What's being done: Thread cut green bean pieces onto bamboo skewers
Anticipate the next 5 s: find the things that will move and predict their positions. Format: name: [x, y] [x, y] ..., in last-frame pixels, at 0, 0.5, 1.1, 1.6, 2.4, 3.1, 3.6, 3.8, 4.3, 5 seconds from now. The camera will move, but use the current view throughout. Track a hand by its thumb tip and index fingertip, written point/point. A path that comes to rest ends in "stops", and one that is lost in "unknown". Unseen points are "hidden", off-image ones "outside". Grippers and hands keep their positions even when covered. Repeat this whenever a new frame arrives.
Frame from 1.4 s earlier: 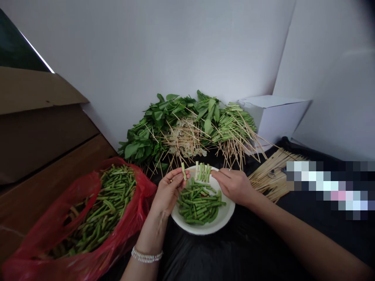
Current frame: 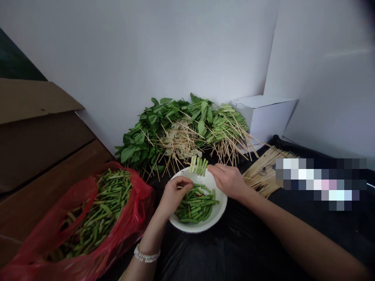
bamboo skewer full of green bean pieces: [200, 166] [200, 166] [201, 166] [201, 168] [205, 162] [205, 162] [199, 171] [197, 174] [197, 176] [197, 177]
blemished pale bean piece: hidden hidden [178, 183] [123, 263] hidden hidden hidden hidden hidden hidden
green bean piece: hidden hidden hidden hidden hidden [196, 183] [179, 177] [178, 175] [179, 174] [181, 176]
left hand: [193, 185]/[193, 183] [200, 187]/[200, 187] [177, 183]/[179, 177] [138, 259]/[149, 250] [198, 188]/[206, 182] [199, 187]/[203, 184] [181, 179]/[179, 176] stops
right hand: [213, 172]/[207, 170] [214, 172]/[208, 170] [215, 171]/[208, 169] [213, 172]/[207, 169] [215, 168]/[211, 166] [216, 166]/[211, 166] [215, 174]/[207, 172] [212, 177]/[205, 175] [211, 178]/[205, 176] [212, 179]/[205, 178]

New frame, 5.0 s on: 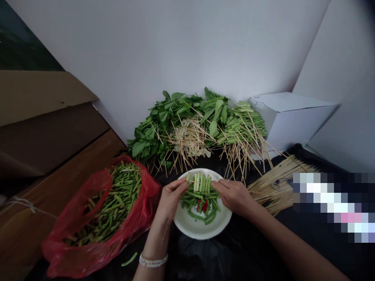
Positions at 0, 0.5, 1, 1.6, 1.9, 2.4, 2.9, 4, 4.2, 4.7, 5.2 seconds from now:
bamboo skewer full of green bean pieces: [203, 183] [204, 183] [204, 179] [205, 179] [205, 178] [203, 181] [202, 182] [186, 171] [181, 162] [223, 140] [230, 140]
green bean piece: [188, 180] [189, 180] [195, 178] [195, 177] [195, 176] [193, 180] [193, 180] hidden hidden hidden hidden
green bean piece: hidden hidden hidden hidden [190, 179] [185, 178] [186, 178] [169, 164] [159, 154] hidden hidden
left hand: [188, 183]/[187, 179] [188, 183]/[186, 181] [190, 188]/[193, 185] [196, 193]/[198, 193] [190, 184]/[190, 181] [185, 180]/[186, 177] [185, 181]/[185, 178] [172, 171]/[170, 170] [157, 164]/[166, 164] [235, 196]/[230, 179] [234, 196]/[238, 188]
right hand: [219, 188]/[211, 185] [218, 188]/[211, 186] [218, 186]/[214, 181] [219, 184]/[214, 180] [220, 184]/[214, 181] [219, 186]/[212, 183] [219, 187]/[212, 183] [219, 185]/[212, 178] [221, 182]/[214, 178] [230, 175]/[225, 174] [230, 176]/[225, 174]

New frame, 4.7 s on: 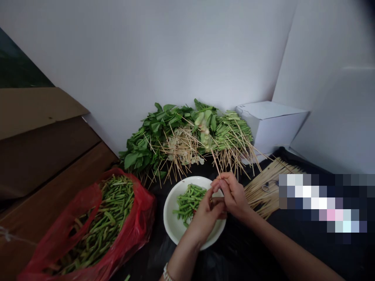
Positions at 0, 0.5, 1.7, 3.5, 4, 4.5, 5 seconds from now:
bamboo skewer full of green bean pieces: [211, 150] [217, 149] [227, 128] [227, 124] stops
bamboo skewer: hidden hidden hidden [261, 189] [256, 186] [250, 182] [230, 190]
left hand: [228, 202]/[223, 186] [227, 203]/[231, 194] [232, 146]/[232, 145] [233, 187]/[238, 192] unknown
right hand: [221, 182]/[217, 181] [222, 183]/[217, 181] [216, 195]/[214, 177] [207, 212]/[201, 199] [210, 213]/[203, 199] [214, 203]/[207, 192] [214, 187]/[210, 179]

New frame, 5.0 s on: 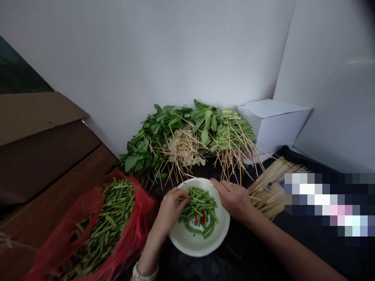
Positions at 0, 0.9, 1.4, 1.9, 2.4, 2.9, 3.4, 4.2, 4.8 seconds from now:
bamboo skewer: [233, 191] [219, 193] [218, 193] [220, 193] [219, 194] [215, 197] [220, 194] stops
green bean piece: hidden [184, 185] [180, 185] [183, 185] [184, 187] [192, 193] [203, 189] stops
left hand: [187, 198]/[189, 197] [186, 190]/[187, 186] [181, 188]/[183, 182] [184, 189]/[183, 184] [186, 192]/[184, 188] [194, 198]/[193, 195] [198, 202]/[202, 201] [187, 188]/[189, 185] [183, 186]/[186, 182]
right hand: [217, 189]/[212, 180] [216, 193]/[208, 186] [215, 194]/[207, 187] [215, 194]/[207, 188] [214, 195]/[207, 191] [212, 200]/[206, 197] [215, 195]/[208, 190] stops

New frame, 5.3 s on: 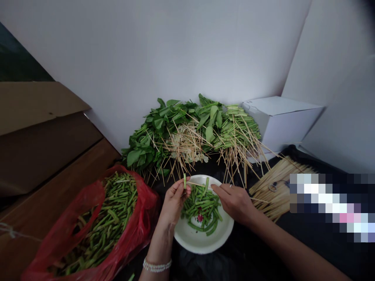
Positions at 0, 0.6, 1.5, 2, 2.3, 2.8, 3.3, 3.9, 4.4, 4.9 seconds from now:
green bean piece: [185, 182] [186, 182] [187, 183] [189, 184] [189, 184] [189, 181] [203, 184] stops
left hand: [186, 184]/[189, 179] [187, 184]/[190, 181] [188, 185]/[187, 183] [190, 187]/[189, 187] [191, 188]/[190, 188] [191, 185]/[190, 182] [205, 188]/[204, 189] [205, 206]/[208, 203] [199, 199]/[202, 192] [186, 186]/[186, 180]

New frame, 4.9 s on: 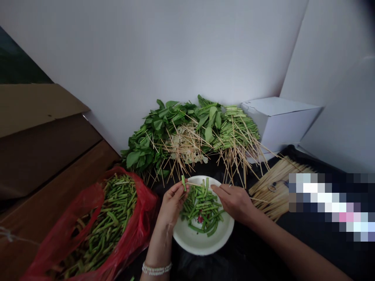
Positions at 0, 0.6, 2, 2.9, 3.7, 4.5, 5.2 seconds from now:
green bean piece: [184, 183] [186, 183] [199, 188] stops
green bean piece: hidden hidden hidden [194, 186] [186, 184] [183, 186] [187, 186]
left hand: [186, 187]/[186, 181] [188, 188]/[187, 182] [205, 202]/[205, 200] [196, 192]/[196, 188] [187, 188]/[184, 183] [182, 185]/[180, 178] [186, 188]/[184, 182]

